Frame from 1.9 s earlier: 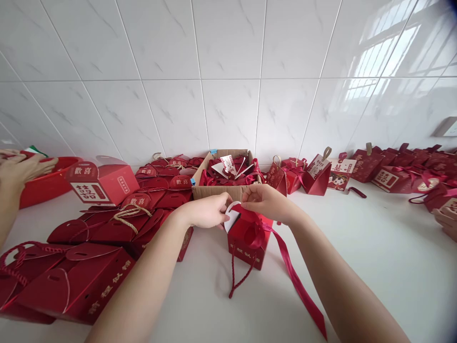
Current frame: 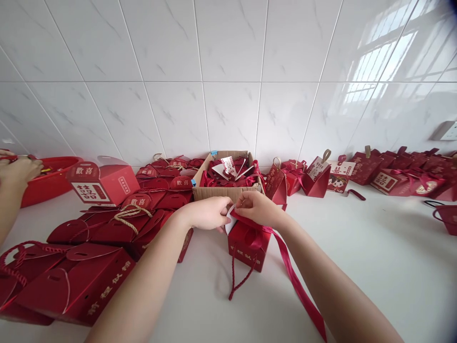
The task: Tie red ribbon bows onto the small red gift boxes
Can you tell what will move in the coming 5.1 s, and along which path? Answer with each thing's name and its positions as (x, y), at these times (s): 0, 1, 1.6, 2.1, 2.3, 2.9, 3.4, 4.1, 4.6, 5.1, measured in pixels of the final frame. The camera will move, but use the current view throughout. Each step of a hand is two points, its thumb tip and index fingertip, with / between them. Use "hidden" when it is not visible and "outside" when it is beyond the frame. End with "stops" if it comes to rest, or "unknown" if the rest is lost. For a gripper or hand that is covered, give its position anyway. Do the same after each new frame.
small red gift box with rope handle: (248, 244) (248, 242) (248, 242) (240, 239) (241, 238) (240, 239) (235, 240) (234, 240) (234, 240) (250, 237)
red satin ribbon: (275, 238) (264, 228) (257, 224) (248, 217) (243, 217) (239, 218) (231, 220) (229, 219) (229, 217) (224, 215)
left hand: (234, 224)/(234, 216) (212, 169)/(206, 171) (203, 165)/(202, 174) (209, 168)/(209, 178) (199, 161)/(197, 170) (190, 155)/(192, 162) (181, 150)/(185, 153) (198, 161)/(196, 151) (203, 155)/(205, 143) (223, 152)/(224, 150)
right hand: (238, 213)/(239, 210) (243, 213)/(243, 207) (275, 234)/(278, 221) (264, 233)/(264, 225) (273, 223)/(269, 217) (298, 188)/(288, 190) (294, 175)/(285, 176) (280, 168)/(282, 158) (285, 159)/(292, 166) (268, 146)/(273, 151)

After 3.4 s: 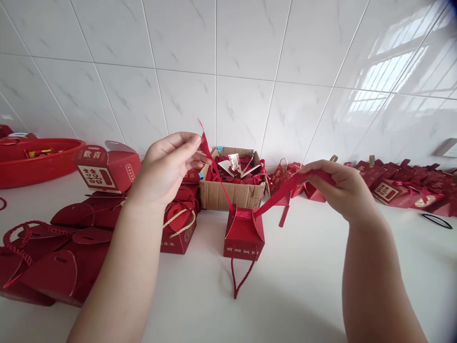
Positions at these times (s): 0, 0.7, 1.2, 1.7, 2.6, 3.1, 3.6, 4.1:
small red gift box with rope handle: (244, 235) (244, 235) (244, 236) (260, 236) stops
red satin ribbon: (244, 214) (244, 214) (245, 211) (243, 208) (249, 196) (263, 208) (271, 203) (274, 205)
left hand: (202, 140)/(205, 144) (220, 152)/(219, 142) (225, 147)/(227, 135) (245, 146)/(246, 144) (240, 146)/(244, 136) (255, 151)/(259, 138) (260, 147)/(264, 135) (252, 145)/(264, 145)
right hand: (309, 176)/(299, 176) (297, 168)/(298, 158) (303, 159)/(308, 166) (290, 144)/(293, 150) (299, 148)/(304, 146) (313, 146)/(319, 145) stops

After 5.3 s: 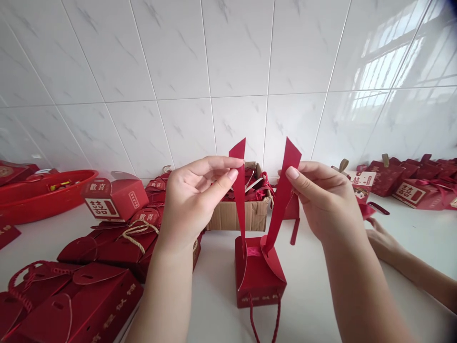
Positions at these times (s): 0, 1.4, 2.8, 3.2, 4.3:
red satin ribbon: (254, 251) (263, 246) (261, 227) (262, 217) (261, 213)
left hand: (238, 172)/(243, 164) (268, 180)/(249, 159) (274, 193)/(264, 185) (268, 195)/(274, 199) (268, 207)/(261, 216)
right hand: (289, 171)/(293, 169) (294, 170)/(291, 168) (279, 179)/(273, 183) (286, 196)/(280, 203) (274, 195)/(264, 196)

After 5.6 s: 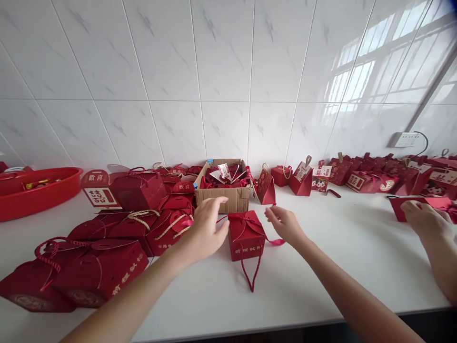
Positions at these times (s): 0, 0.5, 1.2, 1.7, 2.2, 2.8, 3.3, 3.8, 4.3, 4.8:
red satin ribbon: (245, 219) (246, 220) (247, 223) (246, 225) (245, 227) (245, 228) (245, 230) (247, 230) (257, 225) (259, 219)
left hand: (224, 221)/(227, 204) (234, 224)/(228, 212) (238, 226)/(236, 231) (239, 227)/(238, 230) (242, 228)/(240, 227) (241, 227)/(230, 230) (241, 229)/(231, 229) (238, 228)/(227, 218) (241, 223)/(242, 216) (265, 215)/(258, 217)
right hand: (267, 208)/(267, 219) (260, 215)/(269, 235) (259, 224)/(271, 237) (258, 226)/(272, 238) (255, 229)/(270, 241) (262, 230)/(275, 238) (264, 232)/(278, 237) (267, 230)/(273, 238) (267, 223)/(259, 219) (261, 220)/(253, 212)

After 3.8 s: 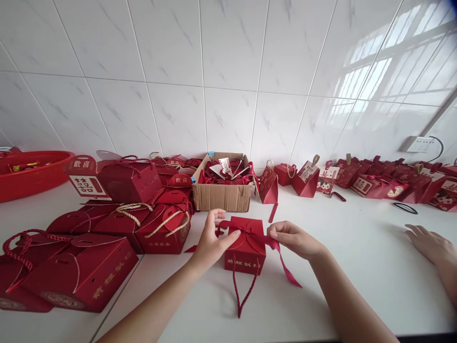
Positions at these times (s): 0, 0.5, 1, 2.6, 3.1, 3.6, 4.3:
small red gift box with rope handle: (245, 246) (249, 249) (251, 249) (251, 249) (251, 253) (251, 251) (255, 254)
red satin ribbon: (248, 232) (260, 229) (262, 223) (260, 226) (258, 229) (258, 230) (259, 233)
left hand: (237, 230)/(225, 217) (242, 226)/(243, 217) (270, 219)/(261, 220) (239, 223)/(228, 227) (241, 228)/(230, 242) (244, 237)/(226, 244) (242, 232)/(228, 242)
right hand: (270, 235)/(276, 244) (271, 228)/(262, 223) (265, 225)/(256, 213) (261, 227)/(256, 230) (260, 231)/(259, 237) unknown

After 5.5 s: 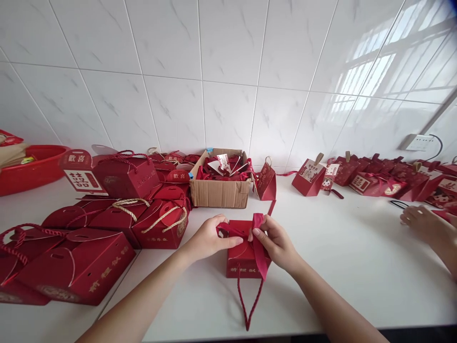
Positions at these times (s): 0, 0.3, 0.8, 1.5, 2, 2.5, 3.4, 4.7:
small red gift box with rope handle: (247, 251) (250, 250) (263, 255) (256, 257) (248, 257) (248, 255) (248, 255) (245, 258)
left hand: (243, 238)/(234, 232) (237, 224)/(227, 229) (256, 219)/(261, 230) (253, 220)/(248, 226) (251, 234)/(246, 233) (251, 233)/(246, 233) (243, 229)/(248, 230) (242, 231)/(243, 223)
right hand: (255, 228)/(253, 233) (254, 223)/(250, 229) (254, 227)/(251, 231) (254, 228)/(254, 236) (253, 229)/(259, 221) (255, 231)/(250, 225) (253, 229)/(250, 240) (251, 232)/(248, 244)

